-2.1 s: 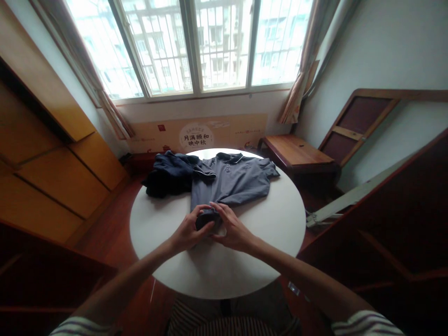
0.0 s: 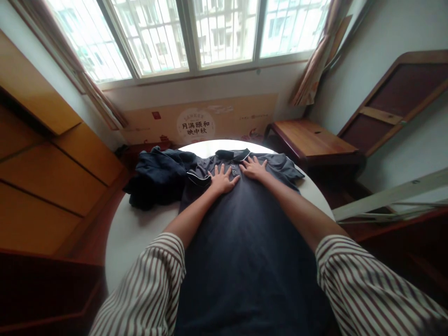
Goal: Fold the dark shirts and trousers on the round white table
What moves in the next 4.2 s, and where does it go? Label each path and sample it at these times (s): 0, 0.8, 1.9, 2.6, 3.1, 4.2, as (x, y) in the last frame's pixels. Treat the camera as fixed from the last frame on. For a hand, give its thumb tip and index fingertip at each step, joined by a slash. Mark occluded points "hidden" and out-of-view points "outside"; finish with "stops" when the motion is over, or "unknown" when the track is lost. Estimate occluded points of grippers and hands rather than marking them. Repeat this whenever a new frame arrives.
gray-blue polo shirt: (244, 222) (244, 222) (246, 227) (242, 237) (242, 220) (240, 234)
left hand: (238, 176)/(231, 167) (236, 170)/(229, 166) (187, 295)/(203, 285) (188, 230)/(190, 226) (191, 168)/(190, 165) outside/(194, 314)
right hand: (239, 164)/(241, 160) (242, 187)/(242, 177) (255, 307)/(242, 294) (292, 284)/(273, 281) (196, 228)/(189, 218) outside/(207, 313)

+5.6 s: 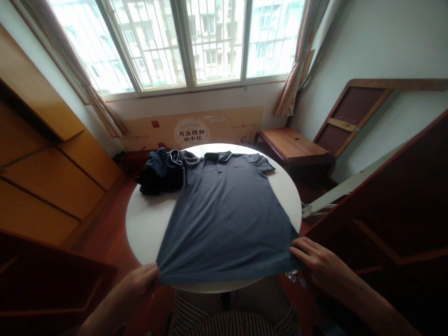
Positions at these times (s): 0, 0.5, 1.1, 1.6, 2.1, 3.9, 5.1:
left hand: (149, 281)/(151, 290) (187, 245)/(181, 248) (222, 202)/(222, 192) unknown
right hand: (310, 259)/(288, 254) (289, 198)/(282, 193) (262, 160)/(266, 157) (267, 157)/(268, 157) unknown

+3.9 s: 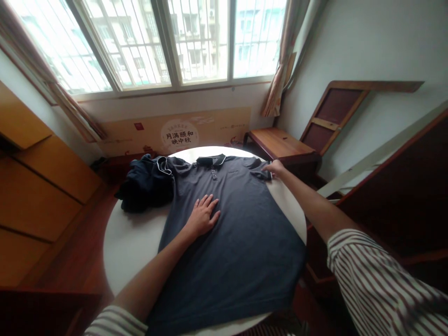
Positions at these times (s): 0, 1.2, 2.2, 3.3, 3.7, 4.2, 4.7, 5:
gray-blue polo shirt: hidden (221, 225) (220, 226) (221, 223) (224, 215) (226, 210) stops
left hand: (219, 213)/(219, 201) (204, 195)/(206, 192) (191, 178)/(196, 170) (179, 164)/(179, 163) (177, 157)/(176, 158) (205, 299)/(213, 272) (195, 278)/(201, 274) (194, 277)/(205, 268)

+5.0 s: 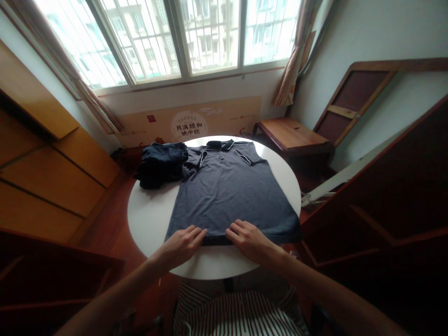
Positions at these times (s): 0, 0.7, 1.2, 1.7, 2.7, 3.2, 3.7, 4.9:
left hand: (198, 239)/(208, 234) (176, 238)/(190, 232) (159, 243)/(164, 241) (162, 246)/(161, 247) (172, 226)/(163, 235) (206, 176)/(210, 170) (211, 182)/(216, 176) (162, 259)/(179, 250)
right hand: (232, 239)/(230, 239) (274, 227)/(258, 223) (318, 233)/(299, 214) (313, 236)/(302, 219) (286, 211)/(292, 218) (209, 185)/(207, 175) (219, 252)/(201, 234) (205, 184)/(199, 179)

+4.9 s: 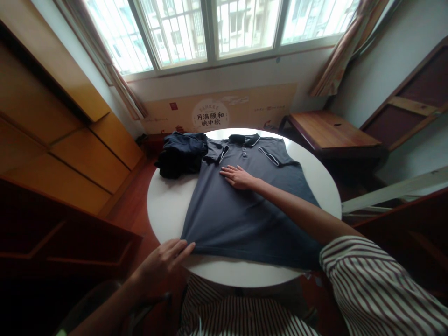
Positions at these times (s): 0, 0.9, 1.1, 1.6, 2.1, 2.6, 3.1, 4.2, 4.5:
left hand: (176, 251)/(194, 246) (225, 184)/(231, 182) (230, 183)/(235, 175) (229, 183)/(234, 174) (238, 260)/(242, 249) (229, 239)/(222, 242) (243, 173)/(243, 167) (187, 200)/(193, 194) (201, 185)/(198, 186)
right hand: (224, 179)/(218, 173) (183, 257)/(179, 231) (220, 216)/(213, 205) (266, 249)/(250, 222) (272, 258)/(257, 243) (242, 185)/(239, 177) (216, 228)/(208, 206) (202, 213)/(198, 194) (188, 262)/(176, 237)

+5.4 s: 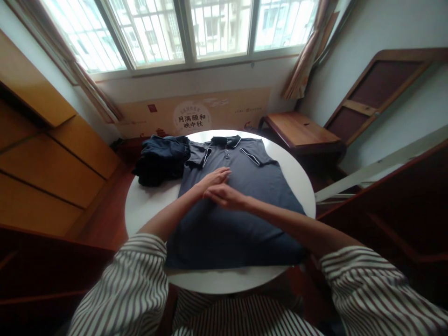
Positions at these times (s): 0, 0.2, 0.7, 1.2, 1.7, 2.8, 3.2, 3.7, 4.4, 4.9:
gray-blue polo shirt: (232, 197) (232, 197) (232, 197) (232, 197) (235, 200) (226, 195) (214, 198) (206, 199) (207, 201) (222, 201)
left hand: (226, 181)/(231, 177) (224, 176)/(228, 168) (225, 179)/(227, 170) (210, 224)/(213, 205) (271, 273)/(275, 239) (273, 232)/(278, 228) (230, 236)/(239, 239) (180, 255)/(184, 252) (188, 214)/(186, 212) (210, 233)/(213, 223)

